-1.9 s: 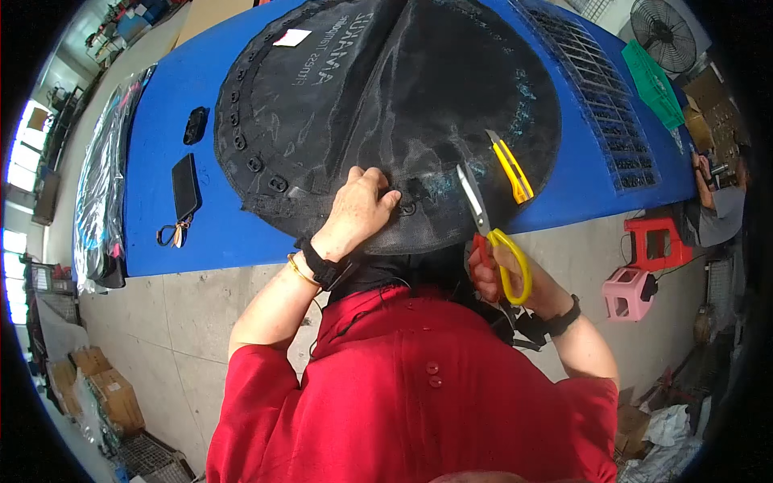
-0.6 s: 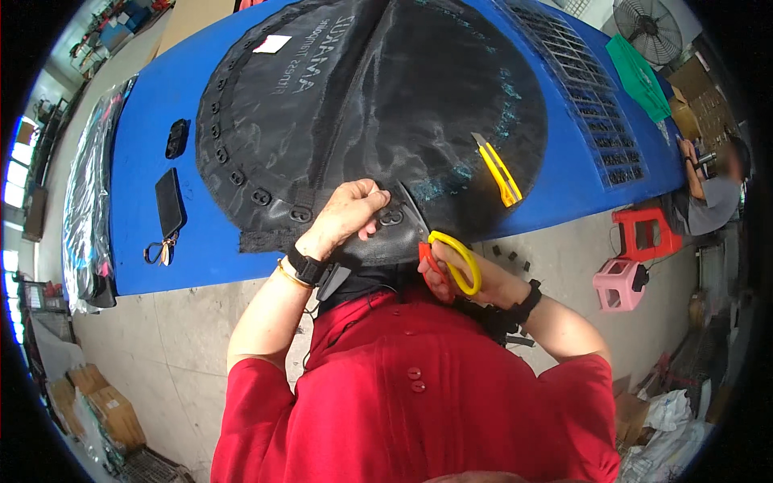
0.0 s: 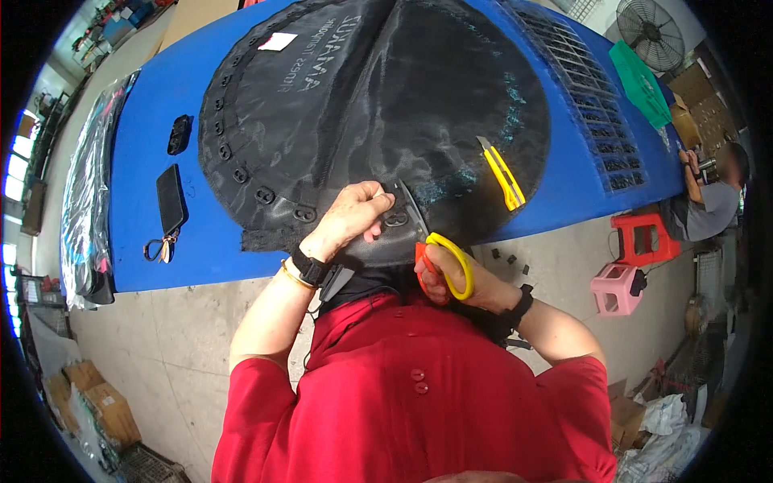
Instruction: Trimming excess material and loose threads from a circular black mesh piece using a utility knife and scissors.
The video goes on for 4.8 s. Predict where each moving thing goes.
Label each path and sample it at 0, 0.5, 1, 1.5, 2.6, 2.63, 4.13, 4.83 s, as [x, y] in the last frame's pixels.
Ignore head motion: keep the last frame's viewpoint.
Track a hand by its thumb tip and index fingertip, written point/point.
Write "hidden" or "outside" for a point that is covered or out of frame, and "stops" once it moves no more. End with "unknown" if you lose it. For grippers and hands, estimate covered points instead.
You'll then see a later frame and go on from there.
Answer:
scissors with red and yellow handles: [428, 239] [429, 240] [428, 237] [426, 235] [536, 217] [524, 215] [118, 254] [132, 243]
left hand: [392, 197]/[383, 211] [393, 198]/[383, 212] [392, 206]/[382, 220] [389, 206]/[379, 220] [528, 247]/[514, 205] [524, 251]/[506, 205] [131, 246]/[127, 258] [132, 211]/[126, 210]
right hand: [430, 246]/[421, 272] [432, 248]/[424, 275] [434, 238]/[419, 268] [431, 238]/[421, 267] [542, 229]/[519, 237] [529, 233]/[506, 236] [504, 197]/[512, 181] [498, 192]/[508, 173]

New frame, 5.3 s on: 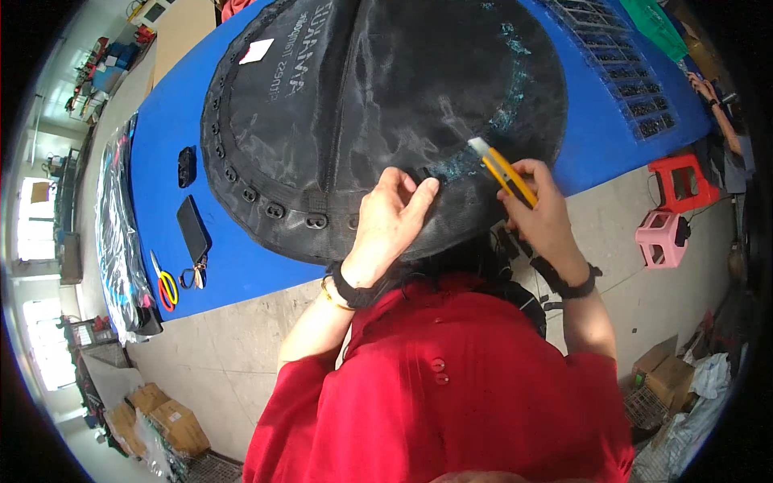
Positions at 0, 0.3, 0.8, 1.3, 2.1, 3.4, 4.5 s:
yellow utility knife: [505, 174] [491, 198] [473, 198] [467, 196] [467, 203] stops
left hand: [428, 185]/[408, 195] [429, 184]/[412, 194] [413, 191]/[411, 196] [414, 190]/[410, 194] [401, 188]/[398, 190] [397, 186]/[394, 188] unknown
right hand: [505, 197]/[512, 169] [492, 220]/[490, 182] [480, 223]/[470, 188] [469, 221]/[461, 187] [457, 220]/[442, 190] stops

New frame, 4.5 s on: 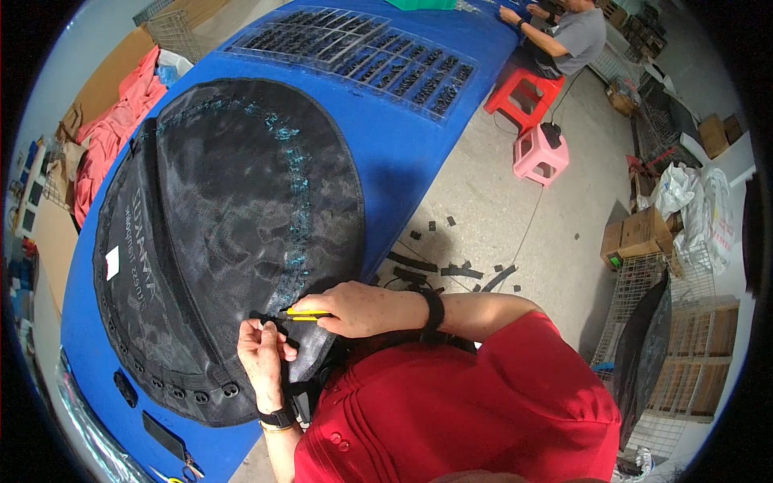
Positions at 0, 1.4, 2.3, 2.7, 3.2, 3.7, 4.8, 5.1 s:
yellow utility knife: [313, 314] [315, 313] [318, 314] [324, 312] [328, 228] stops
right hand: [322, 324]/[296, 309] [325, 325]/[298, 309] [327, 324]/[302, 311] [329, 320]/[300, 307] [338, 246]/[317, 221] [340, 241]/[322, 218] stops

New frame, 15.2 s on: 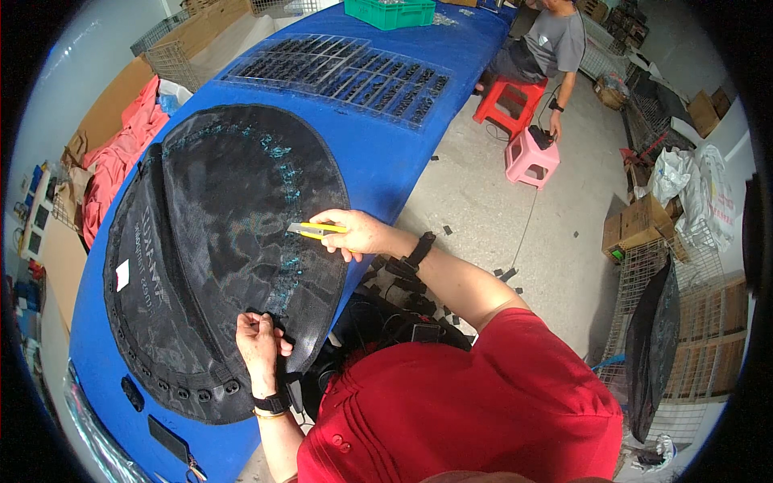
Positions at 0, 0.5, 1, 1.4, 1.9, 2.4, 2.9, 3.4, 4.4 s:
yellow utility knife: [320, 229] [320, 229] [321, 228] [321, 230] [322, 227] [320, 229] [320, 227] [320, 230] [311, 291]
right hand: [324, 242]/[312, 225] [323, 242]/[312, 225] [324, 241]/[311, 224] [324, 241]/[311, 223] [325, 240]/[312, 223] [325, 241]/[312, 223] [326, 240]/[312, 223] [329, 242]/[314, 223] [321, 303]/[299, 283]

